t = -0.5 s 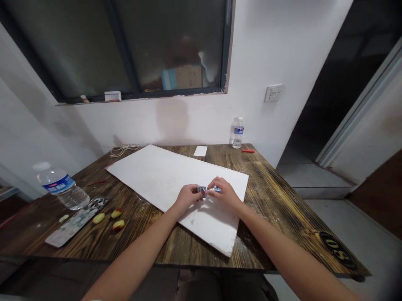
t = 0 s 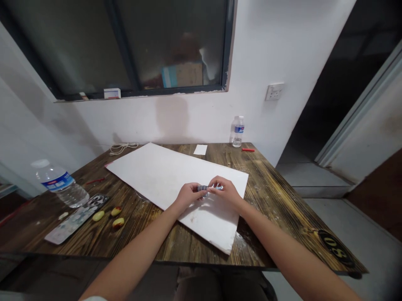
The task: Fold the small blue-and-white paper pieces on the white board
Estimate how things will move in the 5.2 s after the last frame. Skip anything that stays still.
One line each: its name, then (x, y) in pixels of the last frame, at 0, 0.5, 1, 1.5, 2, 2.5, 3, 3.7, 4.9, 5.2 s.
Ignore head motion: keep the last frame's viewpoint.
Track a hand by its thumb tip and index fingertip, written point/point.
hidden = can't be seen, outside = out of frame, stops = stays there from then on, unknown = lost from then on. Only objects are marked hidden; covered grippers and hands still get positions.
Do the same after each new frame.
blue-and-white paper piece: hidden (212, 181) (207, 209) stops
blue-and-white paper piece: hidden hidden hidden hidden hidden hidden (207, 187) (205, 205) (206, 208) (206, 208)
left hand: (208, 191)/(204, 193) (205, 187)/(202, 190) (205, 188)/(202, 189) (208, 193)/(204, 196) (208, 190)/(206, 192) (208, 190)/(204, 193) (206, 187)/(204, 190) (201, 184)/(200, 186) (203, 187)/(200, 189) (208, 191)/(202, 194)
right hand: (209, 187)/(210, 188) (213, 180)/(215, 183) (207, 203)/(210, 201) (206, 190)/(208, 192) (209, 185)/(209, 188) (207, 187)/(209, 189) (210, 182)/(211, 185) (206, 202)/(208, 200) (205, 200)/(207, 198) (206, 188)/(209, 190)

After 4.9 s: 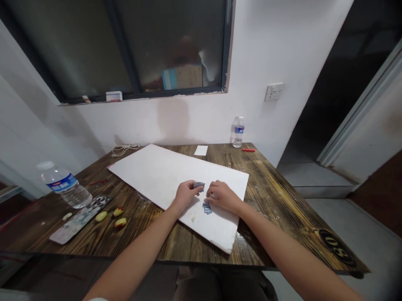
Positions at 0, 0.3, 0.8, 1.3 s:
right hand: (206, 200)/(208, 198) (207, 188)/(209, 190) (207, 198)/(211, 200) (207, 189)/(210, 190)

